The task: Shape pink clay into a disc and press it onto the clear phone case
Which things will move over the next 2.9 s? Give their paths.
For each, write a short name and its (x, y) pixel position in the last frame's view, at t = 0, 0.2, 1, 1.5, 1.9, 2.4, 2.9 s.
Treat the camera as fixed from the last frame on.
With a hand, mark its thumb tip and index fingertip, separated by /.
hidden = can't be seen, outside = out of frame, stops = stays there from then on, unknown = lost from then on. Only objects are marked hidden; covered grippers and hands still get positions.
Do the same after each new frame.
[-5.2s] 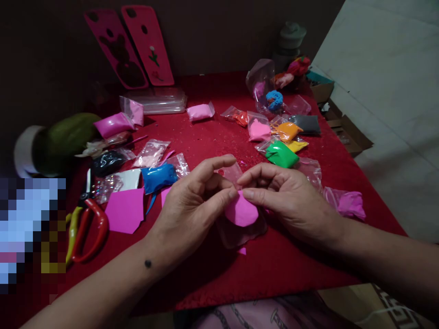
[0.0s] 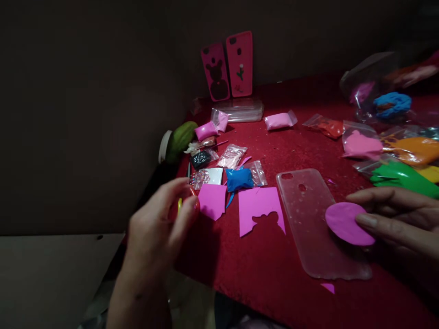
pink clay disc: hidden (350, 223) (327, 219) (322, 215) (319, 216) (325, 217) (317, 214)
left hand: (194, 200)/(190, 185) (271, 232)/(272, 209) (314, 208)/(314, 196) (315, 205)/(313, 193) (309, 205)/(309, 195) (322, 211)/(319, 203) (301, 202)/(306, 193)

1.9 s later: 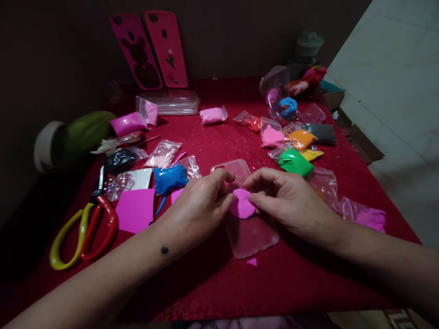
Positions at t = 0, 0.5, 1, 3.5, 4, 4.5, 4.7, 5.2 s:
pink and orange butterfly decoration: hidden hidden hidden (281, 192) (282, 189) (268, 196) (246, 194) (244, 203)
left hand: (236, 195)/(238, 186) (243, 199)/(243, 192) (231, 194)/(235, 185) (217, 189)/(228, 188) (219, 188)/(229, 184) (220, 187)/(225, 187) (217, 184)/(225, 184) (216, 184)/(221, 186)
right hand: (246, 195)/(243, 193) (246, 194)/(246, 189) (252, 193)/(244, 195) (287, 183)/(285, 188) (281, 193)/(292, 189) (267, 185)/(278, 195) (248, 187)/(259, 197) (240, 195)/(252, 207)

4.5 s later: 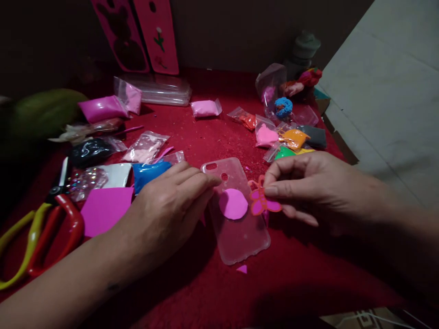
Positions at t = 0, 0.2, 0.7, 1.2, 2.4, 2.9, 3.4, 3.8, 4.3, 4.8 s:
pink and orange butterfly decoration: (263, 200) (239, 197) (236, 206) (235, 206) (233, 206) (258, 200) (272, 196) hidden hidden hidden
left hand: (211, 189)/(217, 189) (208, 185)/(216, 185) (206, 185)/(211, 187) (201, 185)/(209, 187) (204, 186)/(209, 190) (207, 187)/(211, 191) (224, 202)/(225, 192) (223, 196)/(226, 201) (229, 203)/(237, 206) (225, 194)/(231, 190)
right hand: (263, 188)/(273, 200) (241, 190)/(253, 201) (232, 198)/(245, 211) (235, 197)/(243, 211) (235, 196)/(246, 209) (260, 192)/(269, 203) (272, 187)/(273, 192) (243, 197)/(242, 200) (243, 198)/(239, 198) (239, 193)/(235, 197)

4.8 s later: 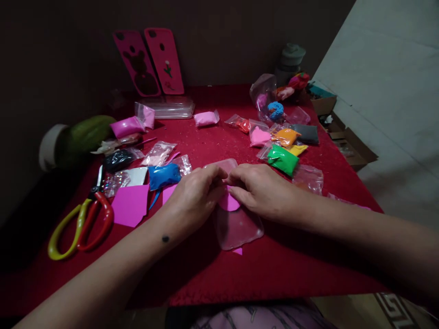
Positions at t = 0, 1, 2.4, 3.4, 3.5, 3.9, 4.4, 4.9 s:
pink clay disc: (230, 198) (229, 199) (229, 199) (227, 198) (227, 197) (228, 196) (226, 193) (212, 204)
clear phone case: (233, 204) (233, 204) (233, 204) (233, 204) (233, 204) (233, 204) (233, 204) (220, 213)
left hand: (221, 188)/(228, 184) (227, 234)/(230, 210) (218, 241)/(230, 219) (222, 238)/(231, 221) (218, 236)/(228, 216) (237, 234)/(232, 196) (212, 202)/(207, 182) (200, 184)/(191, 168)
right hand: (234, 187)/(231, 191) (247, 195)/(232, 190) (243, 200)/(223, 190) (241, 203)/(218, 185) (248, 198)/(226, 181) (247, 197)/(230, 186) (252, 184)/(237, 183) (234, 170)/(234, 180)

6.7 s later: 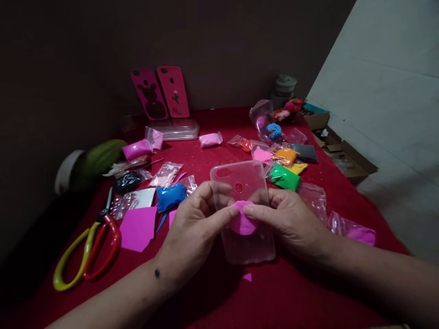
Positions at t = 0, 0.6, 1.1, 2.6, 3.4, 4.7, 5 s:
clear phone case: (243, 214) (243, 213) (248, 222) (241, 220) (245, 214) stops
right hand: (238, 211)/(253, 219) (241, 210)/(251, 217) (244, 202)/(249, 211) (240, 213)/(247, 217) (244, 209)/(248, 211) (241, 207)/(247, 216) (241, 204)/(249, 212)

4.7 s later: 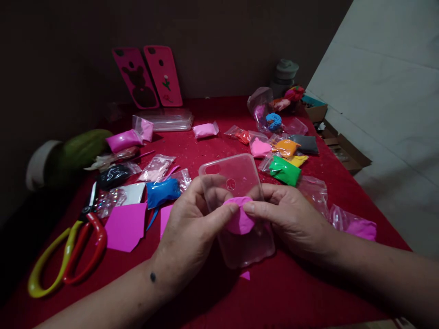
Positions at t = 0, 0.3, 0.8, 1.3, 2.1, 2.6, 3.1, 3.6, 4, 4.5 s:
pink clay disc: (239, 215) (242, 213) (244, 214) (247, 212) (239, 207) (238, 211) (238, 206) (239, 204) (237, 206) (236, 208)
clear phone case: (237, 211) (240, 209) (242, 211) (246, 210) (238, 204) (238, 208) (238, 206) (239, 204) (238, 206) (236, 208)
left hand: (242, 199)/(225, 183) (245, 203)/(227, 184) (240, 200)/(229, 185) (240, 201)/(229, 185) (237, 197)/(222, 179) (234, 194)/(223, 180) (227, 193)/(218, 176) (231, 197)/(216, 177) (237, 201)/(222, 179) (228, 194)/(217, 179)
right hand: (239, 203)/(245, 212) (239, 199)/(247, 208) (242, 198)/(249, 205) (238, 204)/(251, 212) (242, 210)/(246, 208) (240, 205)/(244, 209) (247, 192)/(249, 211) (245, 200)/(249, 201) (243, 206)/(246, 203) (241, 205)/(246, 206)

